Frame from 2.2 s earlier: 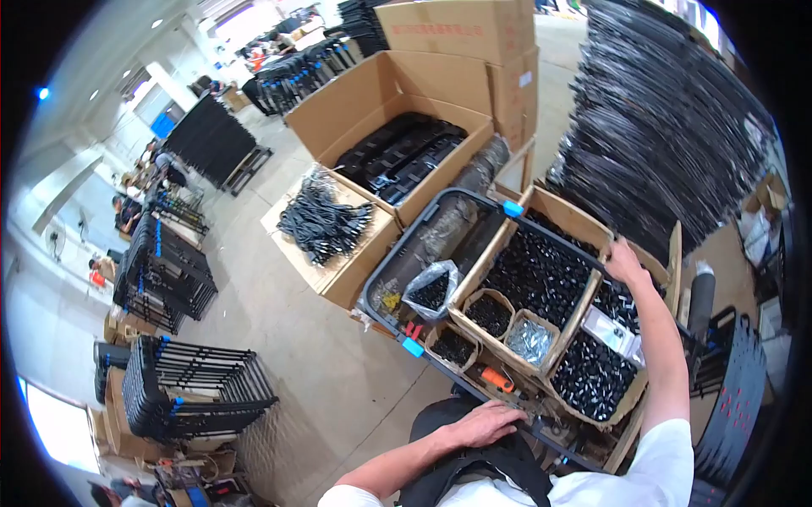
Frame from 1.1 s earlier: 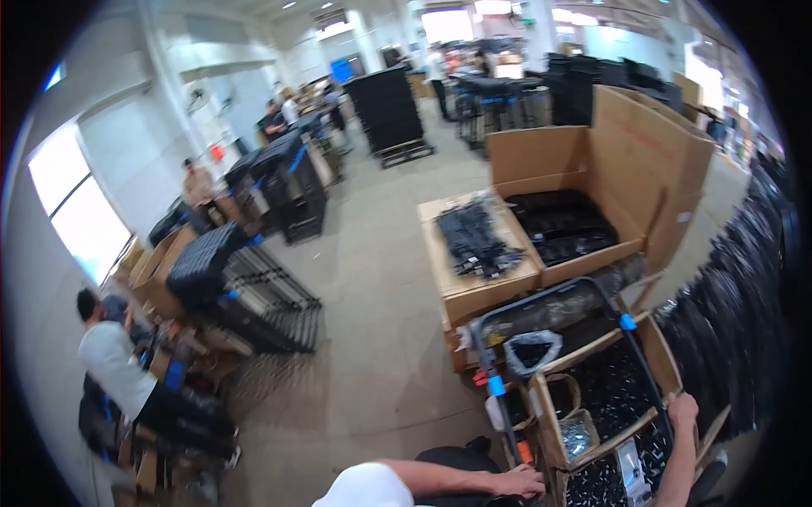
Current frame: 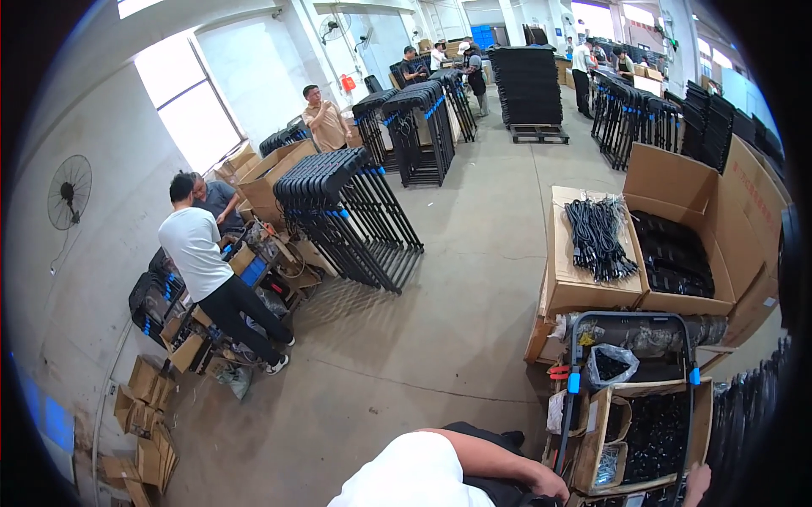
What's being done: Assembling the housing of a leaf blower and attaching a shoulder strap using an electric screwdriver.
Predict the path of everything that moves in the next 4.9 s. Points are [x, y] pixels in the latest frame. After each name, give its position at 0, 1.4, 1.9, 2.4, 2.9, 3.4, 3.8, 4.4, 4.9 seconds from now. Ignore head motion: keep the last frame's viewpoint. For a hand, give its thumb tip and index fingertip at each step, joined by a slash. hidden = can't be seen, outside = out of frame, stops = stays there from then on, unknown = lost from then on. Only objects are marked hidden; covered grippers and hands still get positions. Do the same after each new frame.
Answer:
black tubular handle frame with blue clips: [568, 413] [557, 413] [560, 415] [562, 415] [558, 417] [559, 417] [556, 416] [558, 424] [562, 430]
left hand: outside [536, 504]/[551, 494] [542, 502]/[549, 503] outside/[555, 506] [541, 500]/[550, 505] outside [544, 499]/[553, 501] [542, 505]/[577, 497] [556, 422]/[560, 419]
right hand: [697, 468]/[699, 475] [685, 470]/[686, 477] [680, 482]/[686, 480] [685, 483]/[687, 482] [686, 486]/[686, 485] [683, 487]/[683, 488] [681, 479]/[684, 480] [683, 471]/[681, 483] outside

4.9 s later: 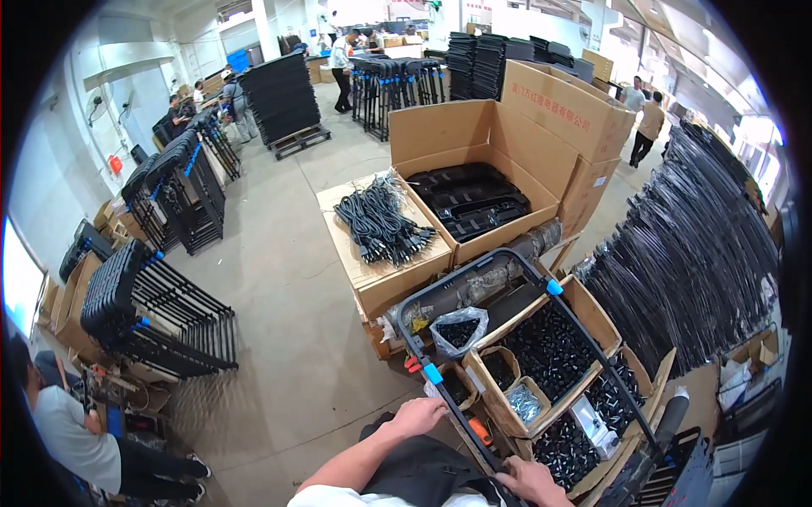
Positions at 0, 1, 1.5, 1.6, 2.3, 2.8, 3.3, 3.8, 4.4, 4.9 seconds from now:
black power cord: hidden [363, 214] [348, 187] [350, 178] [390, 148] [458, 356] [463, 356] [459, 353] [464, 365] [472, 379]
black tubular handle frame with blue clips: [457, 413] [485, 434] [482, 438] [482, 438] [477, 440] [474, 436] [470, 433] [468, 432] [458, 409] [458, 409]
left hand: [445, 412]/[447, 406] [370, 224]/[358, 231] [361, 185]/[357, 193] [357, 173]/[355, 179] [385, 174]/[396, 162] [452, 370]/[450, 373] [455, 371]/[451, 372] [450, 364]/[448, 373] [452, 378]/[450, 388] [451, 379]/[444, 394]
right hand: [502, 478]/[509, 471] [515, 501]/[527, 500] [519, 501]/[527, 500] [519, 497]/[528, 494] [508, 499]/[514, 498] [506, 492]/[513, 491] [505, 487]/[513, 486] [494, 477]/[511, 480] [508, 338]/[494, 336] [575, 343]/[565, 338]

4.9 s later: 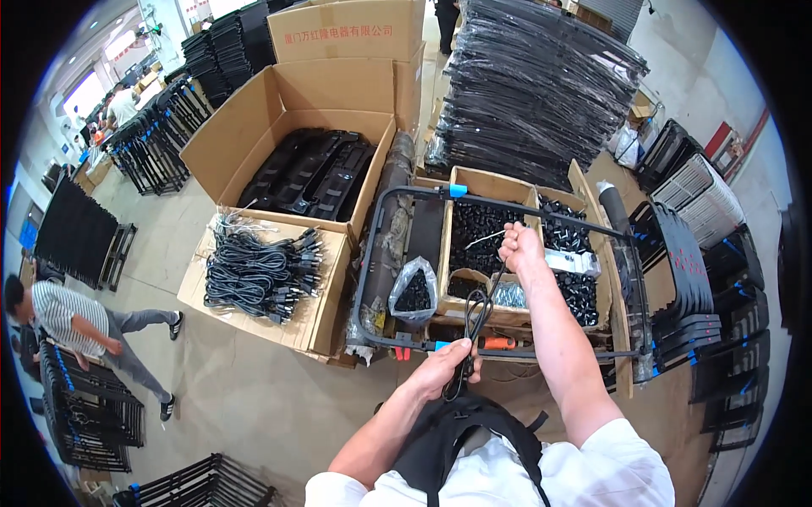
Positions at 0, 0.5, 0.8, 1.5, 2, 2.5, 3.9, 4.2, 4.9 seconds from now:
black power cord: [473, 323] [451, 364] [440, 311] [436, 368] [415, 393] [404, 380] [390, 374] [390, 371] [389, 378]
left hand: [467, 342]/[474, 357] [435, 396]/[429, 399] [358, 359]/[350, 345] [394, 354]/[403, 339] [404, 376]/[410, 379] [395, 361]/[404, 364] [387, 356]/[391, 365] [371, 365]/[372, 365] [390, 393]/[394, 396]
right hand: [516, 222]/[506, 225] [490, 237]/[479, 232] [453, 321]/[432, 313] [453, 373]/[433, 380] [436, 397]/[421, 402] [413, 393]/[405, 388] [398, 389]/[390, 386] [395, 378]/[387, 380] [406, 356]/[411, 357]

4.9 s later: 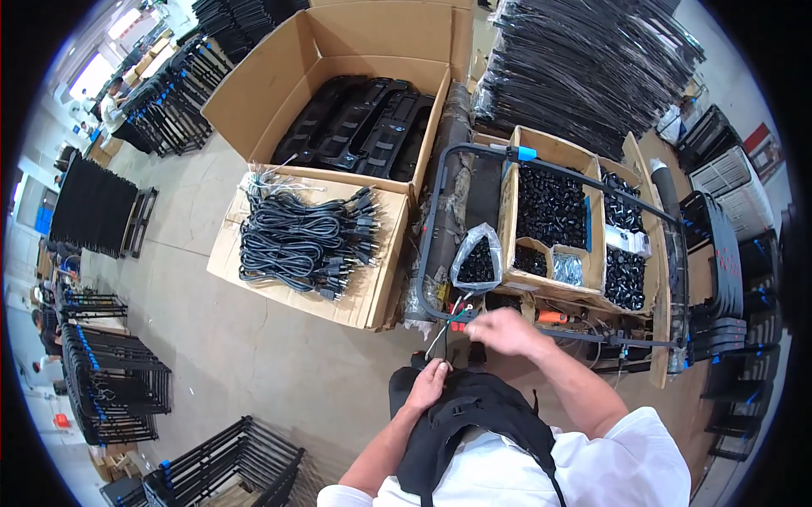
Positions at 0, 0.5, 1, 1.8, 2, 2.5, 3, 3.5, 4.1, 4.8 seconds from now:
black power cord: [445, 350] [442, 346] [444, 329] [450, 286] [447, 303] [441, 293] [450, 295] stops
small black plastic cord clip: hidden hidden hidden hidden hidden hidden hidden hidden [484, 270] [481, 358]
left hand: [446, 366]/[449, 368] [435, 367]/[443, 373] [445, 347]/[451, 348] [448, 324]/[453, 330] stops
right hand: [471, 332]/[473, 331] [448, 297]/[445, 306] [471, 265]/[466, 272] [467, 212]/[465, 211] [457, 261]/[464, 271] [431, 254]/[441, 262] [454, 264]/[463, 266] [473, 277]/[468, 271] [479, 261]/[479, 261] [486, 358]/[480, 356]

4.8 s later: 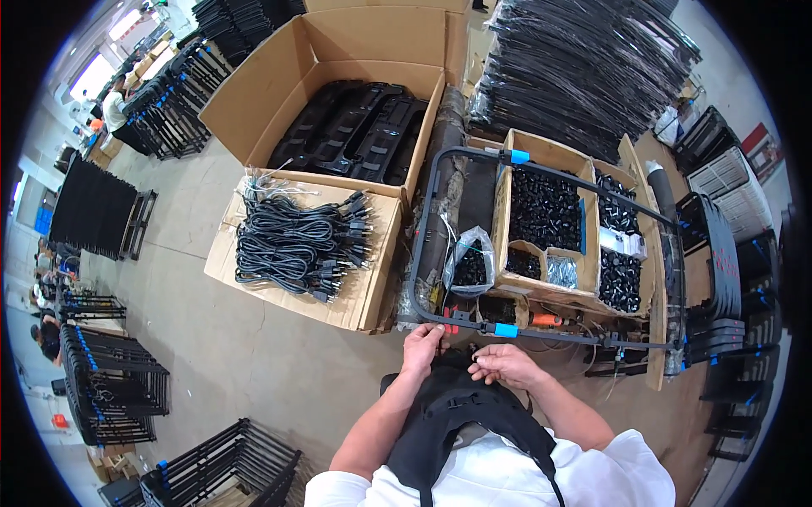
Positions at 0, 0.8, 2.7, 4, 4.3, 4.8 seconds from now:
black power cord: [445, 299] [447, 307] [431, 328] [438, 340] stops
red-handled pliers: [452, 321] [452, 321] hidden [453, 316] [454, 320] [457, 368]
small black plastic cord clip: [475, 360] [445, 335] [428, 336] [432, 347] [431, 348] [438, 343]
left hand: [441, 326]/[443, 330] [443, 333]/[447, 342] [435, 341]/[438, 340] [433, 350]/[434, 351] [432, 350]/[436, 352] [437, 346]/[443, 347]
right hand: [479, 360]/[473, 358] [451, 337]/[444, 334] [440, 339]/[433, 337] [445, 333]/[460, 311] [448, 325]/[464, 319] [456, 385]/[466, 363]

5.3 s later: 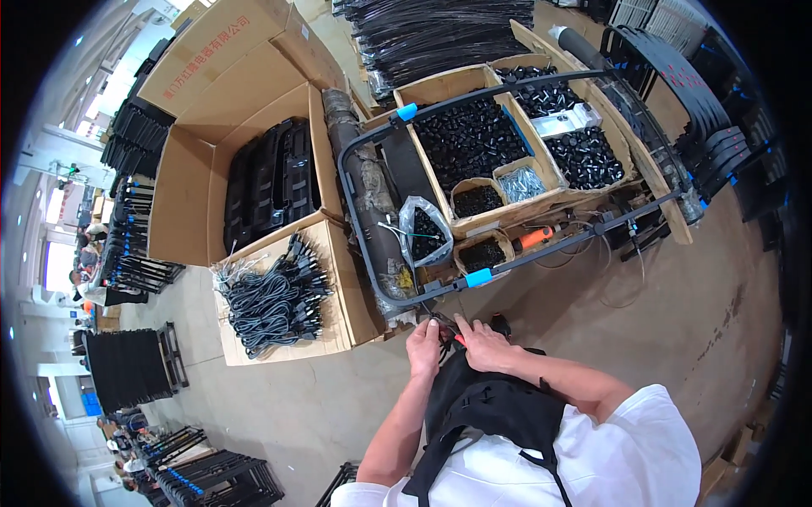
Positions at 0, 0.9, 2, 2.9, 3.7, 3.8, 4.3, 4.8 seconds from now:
black power cord: [428, 313] [425, 319] [427, 316] [423, 316] [436, 327] [437, 327] [423, 340] [441, 328]
red-handled pliers: [457, 335] [457, 334] [433, 335] [431, 333] [470, 332] [476, 321] [450, 298] [455, 292]
black tubular handle frame with blue clips: [515, 265] [515, 265] [515, 265] [515, 265] [515, 265] [515, 265] [514, 273] [539, 279]
left hand: [434, 321]/[443, 323] [426, 313]/[433, 314] [420, 267]/[411, 272] [418, 265]/[410, 271] [416, 266]/[410, 272] [417, 265]/[410, 272] [412, 272]/[404, 283] [350, 233]/[349, 232]
right hand: [472, 349]/[463, 315] [471, 355]/[456, 315] [440, 354]/[434, 319] [431, 350]/[436, 314] [472, 353]/[471, 349] [477, 340]/[479, 338] [445, 317]/[450, 304] [492, 323]/[494, 318]

